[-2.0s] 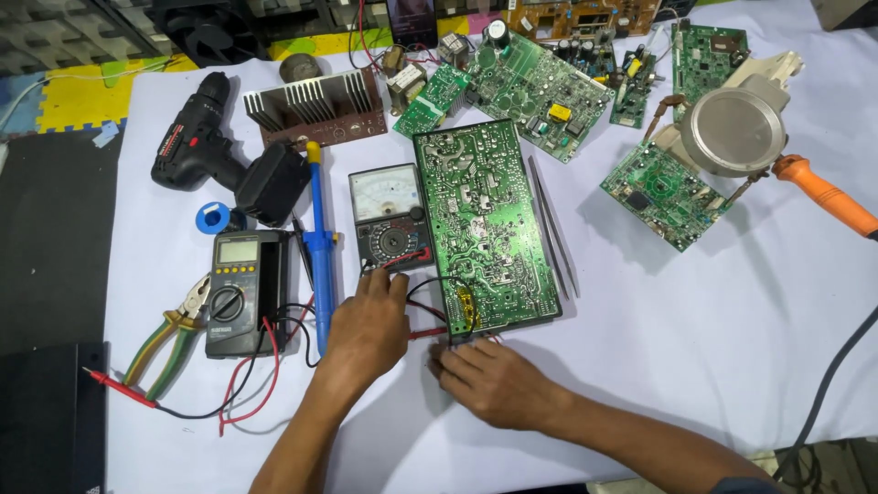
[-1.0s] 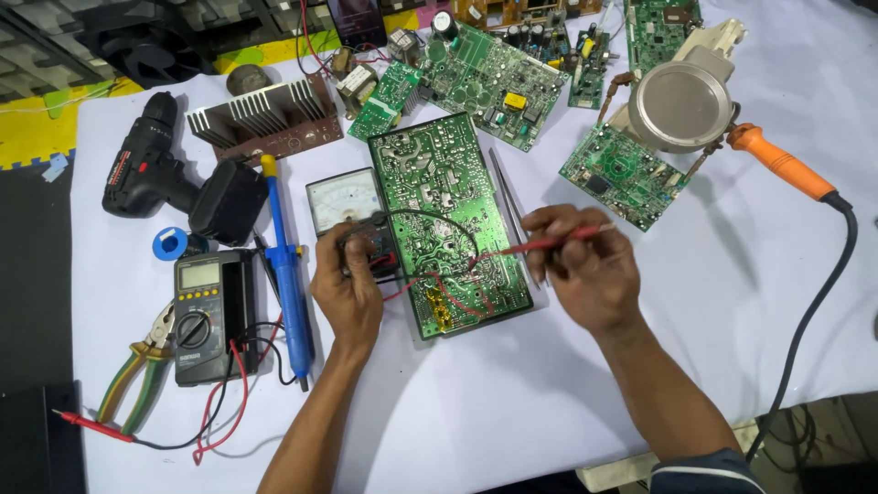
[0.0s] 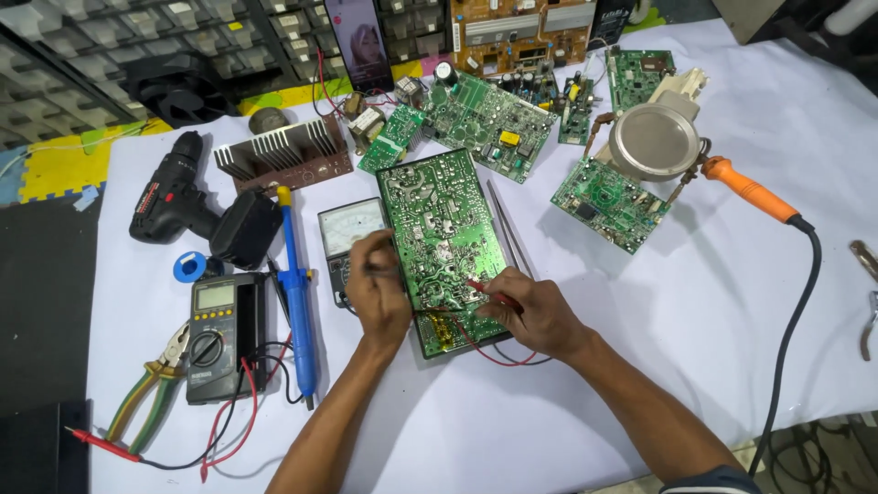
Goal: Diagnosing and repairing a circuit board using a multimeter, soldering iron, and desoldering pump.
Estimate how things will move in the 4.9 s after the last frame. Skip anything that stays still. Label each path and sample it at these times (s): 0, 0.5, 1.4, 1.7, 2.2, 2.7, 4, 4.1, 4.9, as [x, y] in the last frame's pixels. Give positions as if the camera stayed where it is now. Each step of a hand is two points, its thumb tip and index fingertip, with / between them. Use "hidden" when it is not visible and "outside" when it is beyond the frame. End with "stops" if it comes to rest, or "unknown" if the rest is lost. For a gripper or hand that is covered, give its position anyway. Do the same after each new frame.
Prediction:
large green circuit board: [449, 252] [457, 250] [474, 248] stops
red multimeter probe: [491, 294] [524, 250] [512, 261] [520, 271] [515, 270] [517, 269] [522, 271] stops
black multimeter probe: [380, 270] [376, 261] [422, 261] [452, 272] stops
left hand: [378, 256]/[391, 231] [383, 244]/[389, 222] [433, 262]/[439, 245] [468, 272]/[468, 259] [463, 272]/[467, 262] stops
right hand: [484, 306]/[489, 288] [508, 252]/[509, 225] [508, 269]/[500, 248] [501, 267]/[498, 253] [495, 266]/[493, 254] [499, 262]/[497, 253] [503, 259]/[501, 256] stops

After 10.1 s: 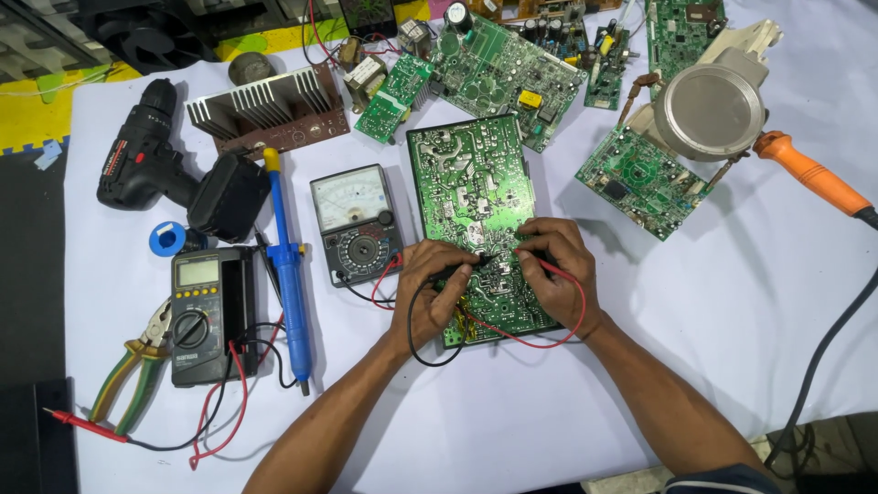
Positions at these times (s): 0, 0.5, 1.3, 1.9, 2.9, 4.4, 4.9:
black multimeter probe: [453, 270] [454, 268] [454, 269] [453, 267] [452, 266] [521, 268] [520, 271]
right hand: [522, 252]/[521, 252] [520, 253]/[518, 252] [516, 248]/[517, 240] [515, 252]/[514, 249] [517, 248]/[515, 236] [513, 257]/[505, 238] [512, 258]/[503, 240]

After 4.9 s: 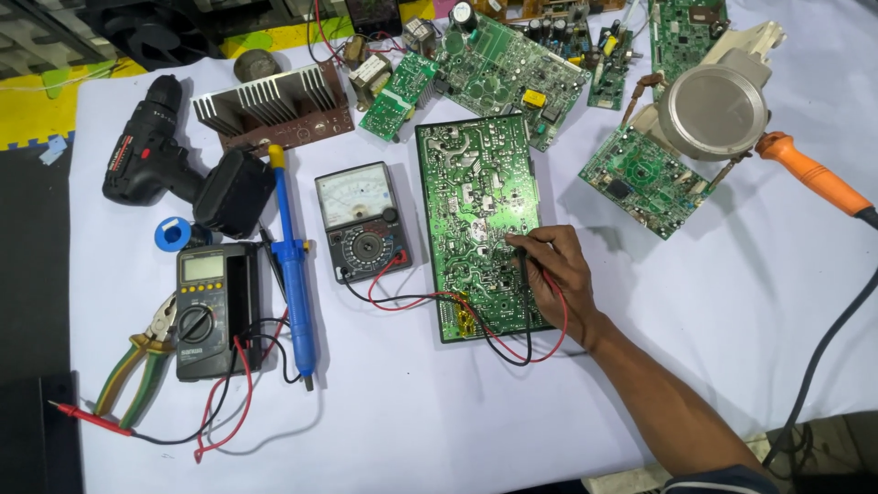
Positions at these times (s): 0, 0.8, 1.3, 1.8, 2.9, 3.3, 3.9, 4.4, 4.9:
red multimeter probe: [543, 269] [544, 278] [538, 274] [543, 249] [543, 268] [542, 256] [541, 251] stops
black multimeter probe: [524, 268] [520, 277] [477, 269] [467, 256] [462, 271] [463, 264] stops
right hand: [517, 255]/[507, 236] [515, 261]/[508, 243] [518, 267]/[510, 232] [527, 242]/[529, 222] [519, 259]/[523, 261] [522, 246]/[524, 237] [519, 244]/[520, 235] stops

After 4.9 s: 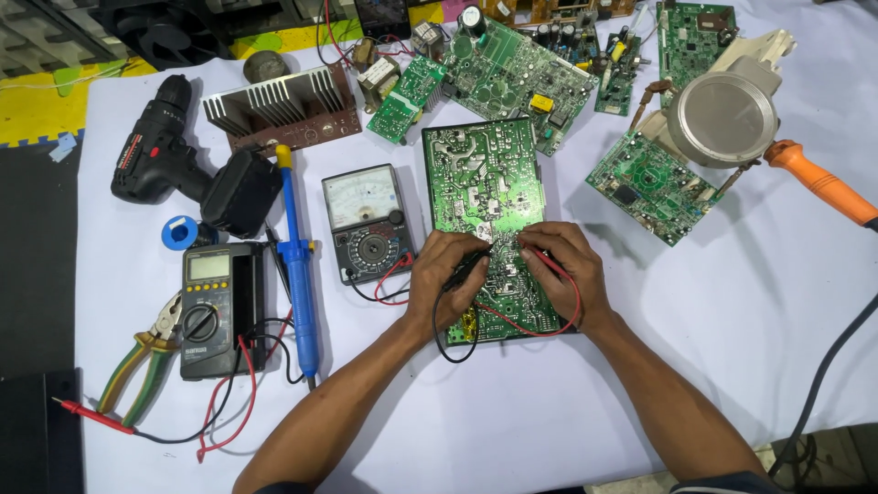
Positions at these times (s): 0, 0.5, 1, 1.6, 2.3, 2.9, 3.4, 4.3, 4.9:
right hand: [522, 250]/[521, 236] [527, 248]/[527, 238] [518, 251]/[518, 239] [522, 250]/[519, 239] [517, 252]/[514, 242] [512, 249]/[509, 238] [514, 246]/[512, 237] [516, 251]/[512, 242] [506, 239]/[504, 229]

